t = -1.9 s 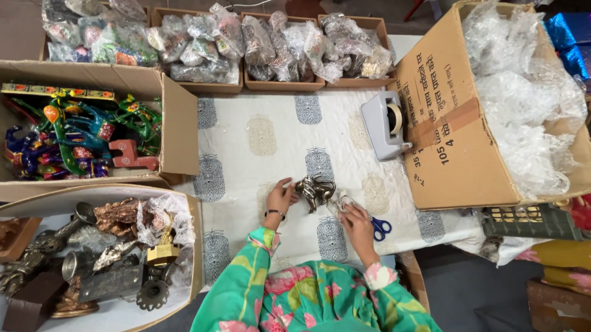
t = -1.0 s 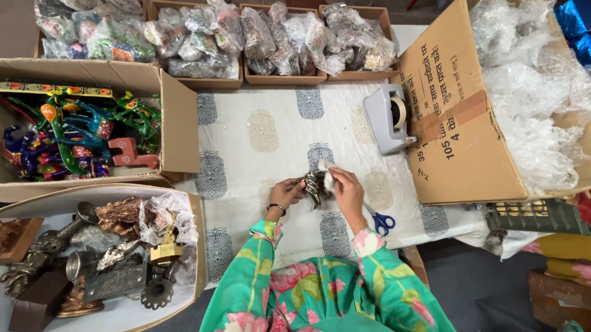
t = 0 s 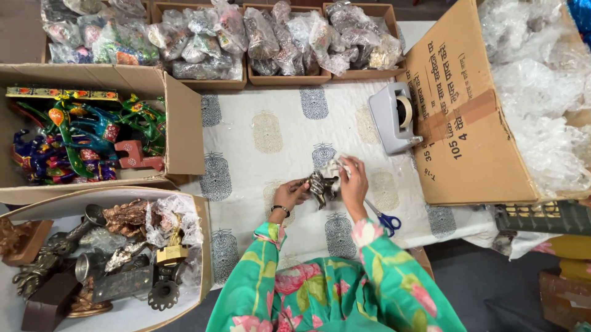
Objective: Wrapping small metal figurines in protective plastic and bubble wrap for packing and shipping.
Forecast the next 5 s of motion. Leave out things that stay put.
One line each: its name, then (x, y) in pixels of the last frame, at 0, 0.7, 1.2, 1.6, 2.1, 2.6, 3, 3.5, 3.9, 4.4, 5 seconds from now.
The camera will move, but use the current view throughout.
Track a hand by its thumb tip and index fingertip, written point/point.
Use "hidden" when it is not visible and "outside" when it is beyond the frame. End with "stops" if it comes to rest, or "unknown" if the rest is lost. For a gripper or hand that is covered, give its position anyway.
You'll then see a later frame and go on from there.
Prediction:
small metal animal figurine: (319, 187) (327, 186) (325, 188) (317, 189) (318, 189) (313, 187) (315, 193) (323, 185) (325, 175) (317, 175) (323, 175)
small white wiping cloth: (336, 170) (309, 191) (323, 216) (324, 190) (321, 172) (315, 178) (316, 185) (335, 178) (350, 191) (324, 171) (332, 176)
left hand: (307, 184)/(305, 182) (302, 188)/(302, 180) (309, 187)/(307, 181) (308, 185)/(306, 181) (306, 185)/(305, 180) (293, 175)/(302, 184) (298, 179)/(302, 184) (330, 193)/(323, 170) (318, 180)/(321, 163) (315, 184)/(316, 164) (316, 184)/(320, 166)
right hand: (338, 171)/(340, 161) (316, 197)/(313, 188) (331, 214)/(324, 206) (330, 204)/(329, 195) (324, 179)/(326, 170) (325, 181)/(324, 173) (320, 188)/(325, 180) (336, 179)/(337, 172) (357, 199)/(360, 190) (329, 177)/(327, 167) (333, 182)/(334, 173)

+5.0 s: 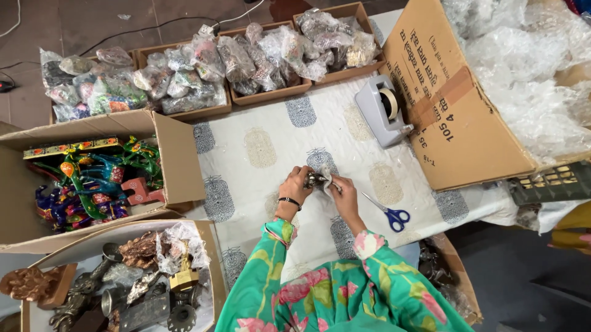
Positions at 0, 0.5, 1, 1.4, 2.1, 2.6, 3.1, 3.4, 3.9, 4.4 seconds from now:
small metal animal figurine: (316, 180) (316, 180) (316, 180) (320, 190) stops
small white wiping cloth: (327, 179) (334, 179) (325, 173) (335, 192) (309, 187) (333, 191) (317, 182) (322, 173) (327, 188) (325, 195)
left hand: (311, 189)/(312, 172) (312, 189)/(311, 171) (314, 188)/(312, 171) (321, 213)/(317, 189) (322, 211)/(308, 180) (326, 211)/(308, 180) (324, 210)/(306, 183) (325, 210)/(307, 179) stops
right hand: (329, 185)/(329, 175) (337, 184)/(336, 175) (336, 178)/(332, 170) (340, 203)/(339, 196) (322, 197)/(312, 184) (345, 195)/(336, 189) (325, 184)/(314, 174) (332, 179)/(325, 168) (341, 191)/(330, 185) (337, 208)/(326, 198)

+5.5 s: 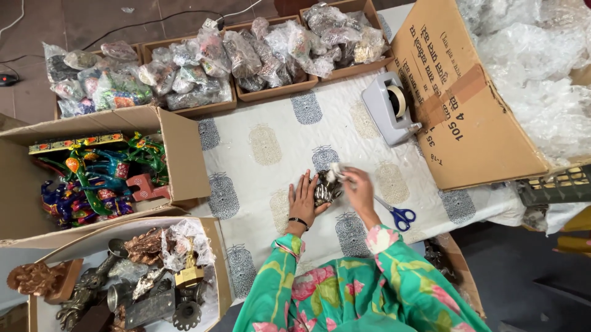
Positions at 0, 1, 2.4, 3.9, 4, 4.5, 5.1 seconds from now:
small white wiping cloth: (335, 172) (340, 188) (331, 179) (302, 174) (300, 175) (316, 165) (329, 166)
left hand: (332, 206)/(315, 175) (331, 203)/(314, 173) (326, 208)/(302, 176) stops
right hand: (344, 182)/(343, 173) (345, 194)/(338, 192) (340, 181)/(336, 170) (300, 175)/(303, 170) (304, 174)/(304, 168) (316, 164)/(316, 164) (327, 173)/(330, 158)

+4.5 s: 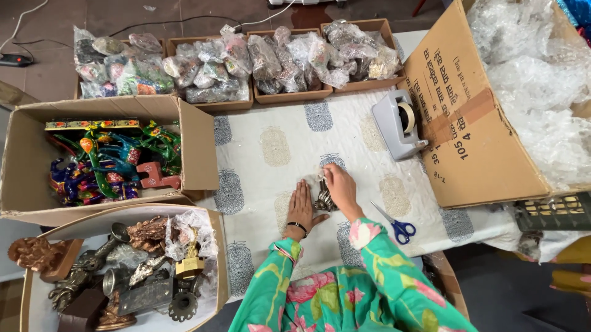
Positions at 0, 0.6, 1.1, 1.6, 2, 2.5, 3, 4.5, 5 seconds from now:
small metal animal figurine: (326, 197) (326, 197) (343, 188) (342, 187) (342, 191) (340, 191) (341, 193) (340, 192) (341, 188)
small white wiping cloth: (323, 173) (336, 176) (358, 196) (347, 199) (360, 191) (350, 195) (369, 203) (364, 209) (354, 193)
left hand: (329, 217)/(305, 184) (327, 218)/(303, 184) (344, 210)/(335, 181) (338, 209)/(340, 190) (336, 207)/(342, 190) (334, 216)/(337, 191) (334, 216)/(337, 192) (340, 207)/(324, 190) (336, 199)/(343, 181)
right hand: (323, 172)/(323, 172) (333, 182)/(337, 167) (361, 194)/(363, 185) (356, 204)/(354, 196) (366, 195)/(363, 186) (354, 200)/(357, 194) (378, 198)/(377, 198) (356, 210)/(361, 208) (364, 192)/(360, 192)

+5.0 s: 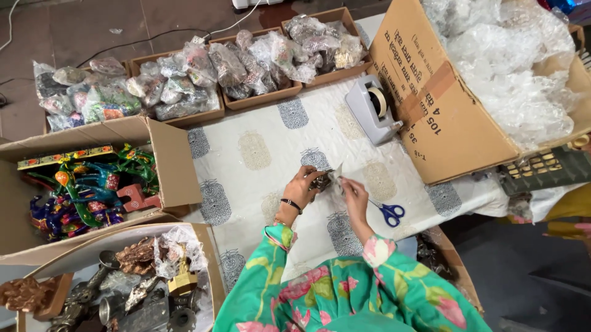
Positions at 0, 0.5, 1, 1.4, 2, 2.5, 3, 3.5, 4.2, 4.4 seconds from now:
small white wiping cloth: (337, 184) (331, 193) (332, 179) (349, 176) (344, 184) (380, 159) stops
right hand: (347, 181)/(343, 181) (333, 201)/(331, 196) (336, 186)/(333, 178) (351, 180)/(348, 171) (343, 183)/(344, 178) (371, 173)/(389, 156) (428, 147)/(429, 138) (502, 105)/(506, 94) stops

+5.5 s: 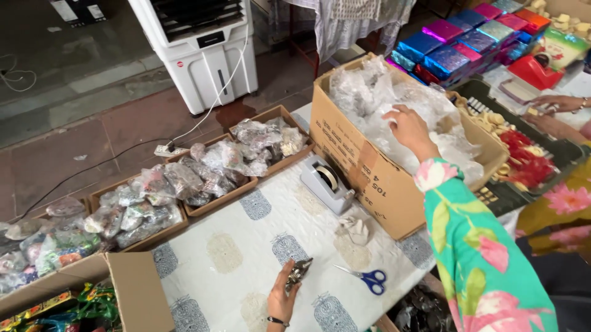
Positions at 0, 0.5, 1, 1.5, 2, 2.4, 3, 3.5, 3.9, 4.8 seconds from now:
clear plastic bag: hidden (403, 120) (400, 129) (360, 147) (304, 281) (291, 300) (270, 298) (278, 296) (289, 303) (295, 303)
left hand: (300, 285)/(291, 259) (300, 285)/(292, 260) (300, 286)/(292, 261) (303, 293)/(286, 267) (296, 299)/(269, 271) (275, 293)/(263, 277) (244, 298)/(239, 290) (256, 298)/(252, 290) (254, 304)/(247, 298) (279, 299)/(279, 292)
right hand: (392, 121)/(384, 116) (395, 123)/(387, 122) (417, 113)/(405, 114) (405, 127)/(402, 107) (315, 272)/(300, 247) (303, 324)/(294, 295) (441, 179)/(443, 178) (409, 194)/(414, 184) (311, 272)/(322, 249) (303, 288)/(301, 284)

